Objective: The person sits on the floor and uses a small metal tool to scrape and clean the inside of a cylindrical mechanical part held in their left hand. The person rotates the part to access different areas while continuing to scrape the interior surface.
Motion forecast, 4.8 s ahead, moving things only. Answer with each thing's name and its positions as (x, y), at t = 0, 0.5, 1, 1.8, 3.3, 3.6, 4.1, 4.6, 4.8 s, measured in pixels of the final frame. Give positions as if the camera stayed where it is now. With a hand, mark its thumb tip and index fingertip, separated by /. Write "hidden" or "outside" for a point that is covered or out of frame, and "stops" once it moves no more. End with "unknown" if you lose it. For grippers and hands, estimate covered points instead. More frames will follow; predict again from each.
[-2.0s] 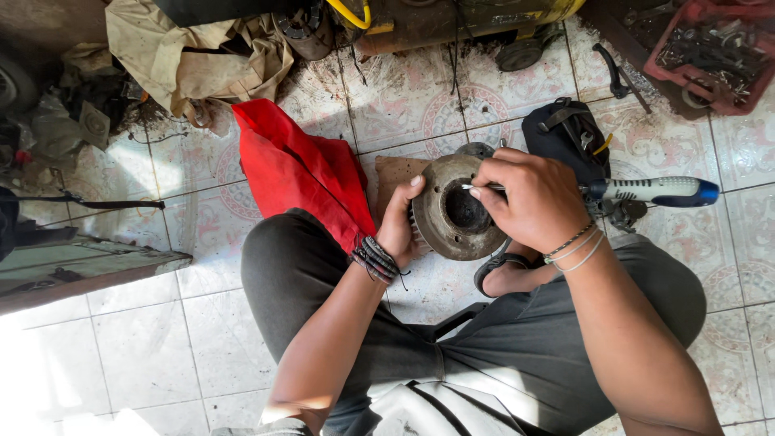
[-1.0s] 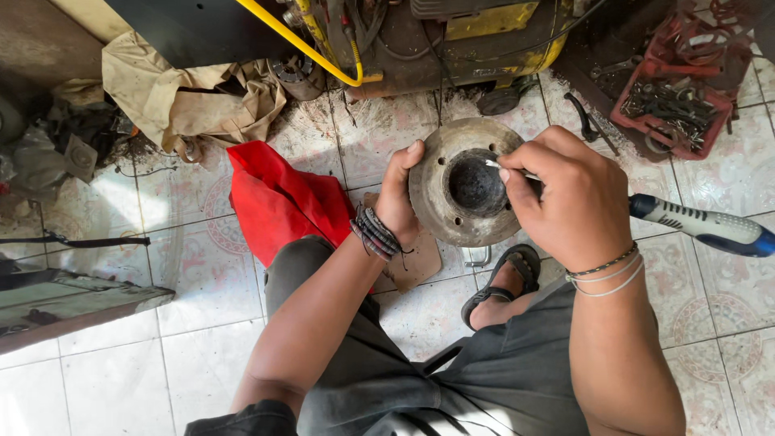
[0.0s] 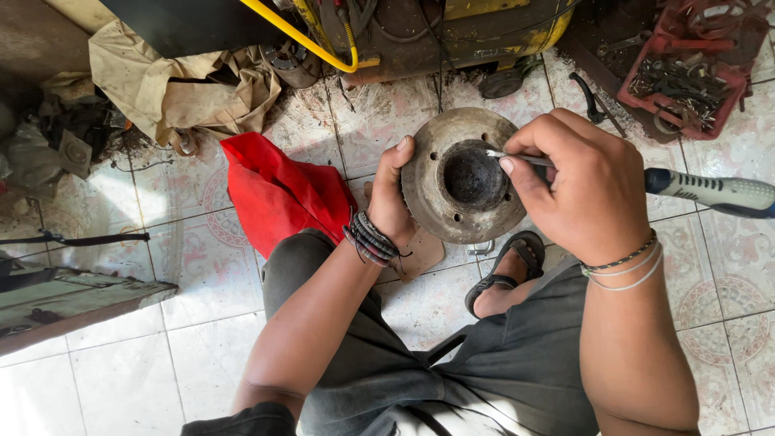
round finned metal cylinder head: (466, 176) (463, 163) (457, 155) (451, 153) (451, 154) (454, 154) (454, 156) stops
blue and grey handled screwdriver: (654, 180) (656, 198) (624, 209) (622, 207) (615, 203) (615, 204) (604, 205) (623, 204) (615, 205)
left hand: (409, 148)/(458, 143) (408, 154)/(446, 150) (425, 159)/(451, 141) (422, 147)/(429, 122) (425, 154)/(433, 128) (425, 150)/(433, 124) (428, 150)/(439, 130) stops
right hand: (515, 164)/(519, 165) (518, 169)/(523, 168) (505, 164)/(508, 164) (498, 171)/(502, 170) (497, 166)/(499, 161) (497, 165)/(499, 162) (494, 157)/(496, 153) (500, 169)/(502, 166) (497, 163)/(500, 159)

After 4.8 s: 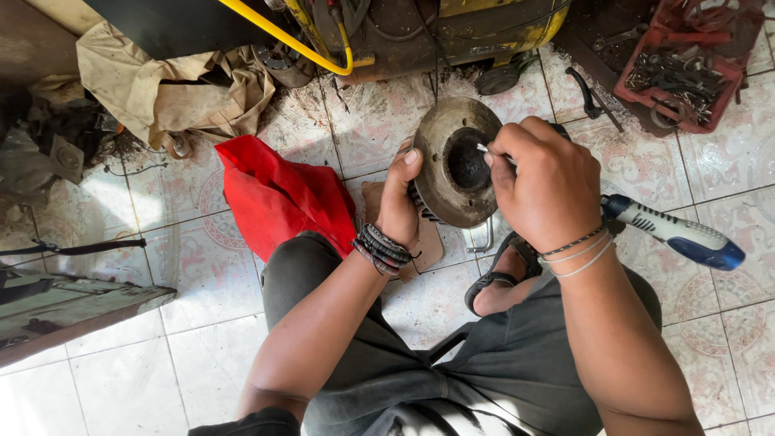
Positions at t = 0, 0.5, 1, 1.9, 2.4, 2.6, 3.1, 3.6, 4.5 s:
right hand: (497, 166)/(499, 162) (493, 162)/(496, 160) (499, 177)/(501, 175) (495, 178)/(496, 178) (493, 165)/(494, 163) (495, 170)/(496, 167) (499, 176)/(502, 176) stops

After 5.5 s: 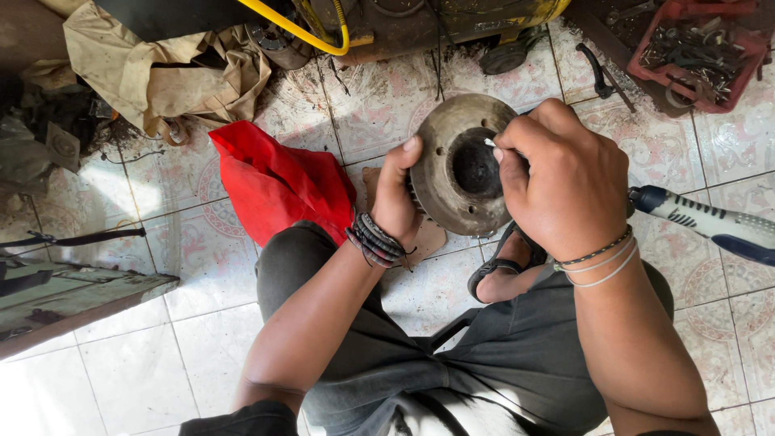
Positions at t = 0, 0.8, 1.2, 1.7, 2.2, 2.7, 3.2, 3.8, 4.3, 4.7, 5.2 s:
round finned metal cylinder head: (465, 165) (462, 161) (462, 161) (460, 163) (457, 157) (459, 159) (458, 163) (459, 167) (462, 176) stops
blue and grey handled screwdriver: (648, 199) (656, 194) (642, 193) (642, 186) (639, 182) (633, 178) (637, 179) (643, 178) (644, 173) (649, 165) (653, 163)
left hand: (417, 148)/(449, 147) (412, 150)/(452, 143) (415, 149)/(449, 149) (413, 151)/(452, 146) (409, 147)/(444, 144) (412, 145)/(450, 141) (413, 145)/(449, 143) (415, 147)/(452, 146) (420, 150)/(455, 158) (417, 149)/(454, 163) (420, 151)/(459, 164)
right hand: (513, 159)/(514, 162) (514, 166)/(512, 161) (506, 159)/(505, 156) (507, 163)/(502, 158) (504, 160)/(499, 153) (501, 154)/(498, 151) (506, 158)/(501, 152) (506, 162)/(501, 157) (494, 167)/(500, 168) stops

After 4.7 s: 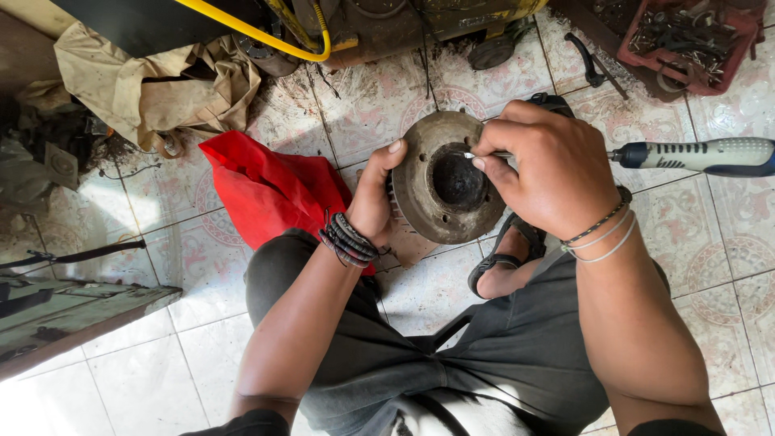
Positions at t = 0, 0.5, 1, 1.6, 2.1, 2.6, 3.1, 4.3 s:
round finned metal cylinder head: (448, 177) (450, 179) (447, 174) (447, 171) (446, 170) (450, 174) (449, 178) (444, 136)
blue and grey handled screwdriver: (631, 155) (632, 152) (628, 151) (627, 154) (621, 152) (627, 150) (612, 143) (471, 142)
left hand: (402, 150)/(440, 163) (405, 153)/(445, 163) (398, 152)/(436, 155) (398, 150)/(437, 150) (393, 149)/(436, 151) (399, 149)/(443, 153) (402, 145)/(448, 151) (369, 167)/(406, 133)
right hand: (482, 167)/(488, 167) (483, 167)/(488, 169) (480, 162)/(485, 164) (478, 160)/(485, 164) (478, 161)/(484, 164) (478, 162)/(484, 164) (465, 161)/(474, 168) (565, 99)/(574, 75)

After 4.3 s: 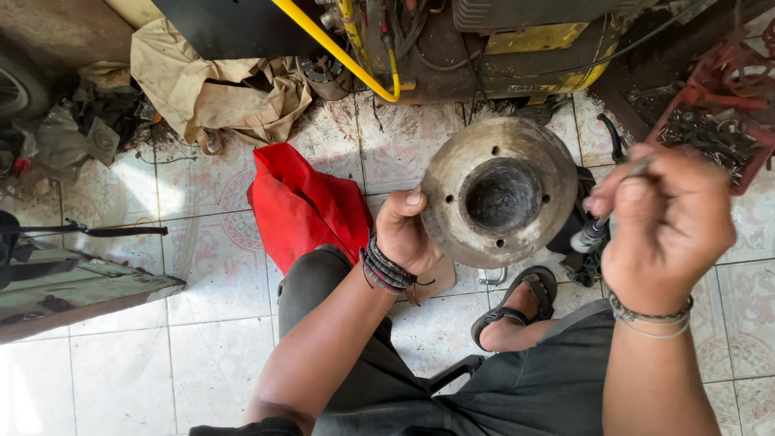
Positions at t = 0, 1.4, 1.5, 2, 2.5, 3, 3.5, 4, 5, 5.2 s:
round finned metal cylinder head: (499, 193) (424, 208) (421, 221) (413, 227) (414, 228) (403, 225) (426, 199) (482, 232) (478, 264) (479, 259)
blue and grey handled screwdriver: (599, 223) (444, 266) (451, 269) (443, 273) (451, 283) (451, 283) (451, 283) hidden hidden hidden
long thin metal scraper rod: hidden hidden hidden hidden hidden (478, 251) (540, 225) (608, 321) (624, 334) (637, 347)
left hand: (422, 207)/(463, 183) (397, 197)/(401, 195) (399, 209)/(398, 205) (399, 213)/(394, 208) (400, 211)/(395, 207) (386, 212)/(381, 208) (379, 193)/(409, 179) (407, 225)/(456, 200) (420, 284)/(468, 210) (410, 264)/(455, 212)
right hand: (635, 187)/(643, 167) (481, 225)/(472, 225) (478, 228)/(471, 227) (446, 249)/(444, 248) (462, 239)/(459, 237) (487, 230)/(479, 236) (483, 210)/(471, 203) (556, 313)/(523, 300) (524, 332)/(511, 325) (552, 329)/(524, 333)

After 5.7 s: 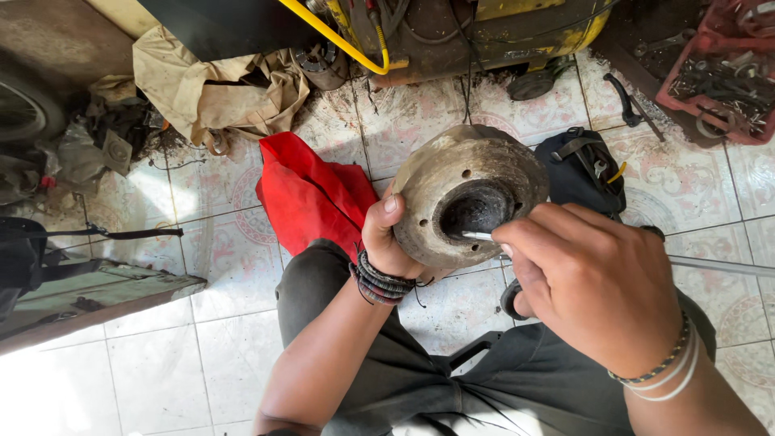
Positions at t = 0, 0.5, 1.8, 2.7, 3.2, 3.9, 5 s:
round finned metal cylinder head: (469, 197) (464, 192) (462, 187) (456, 181) (445, 172) stops
long thin metal scraper rod: (630, 257) (622, 258) (624, 235) (629, 214) (623, 190) (614, 177) (599, 174)
left hand: (399, 206)/(442, 160) (396, 208)/(438, 155) (402, 200)/(437, 148) (421, 197)/(433, 145) (406, 171)/(425, 134) (410, 173)/(428, 142) (400, 164)/(434, 150)
right hand: (523, 245)/(516, 255) (505, 242)/(480, 236) (528, 230)/(511, 244) (518, 215)/(508, 219) (520, 189)/(503, 193) (502, 197)/(495, 200) (485, 188)/(482, 198)

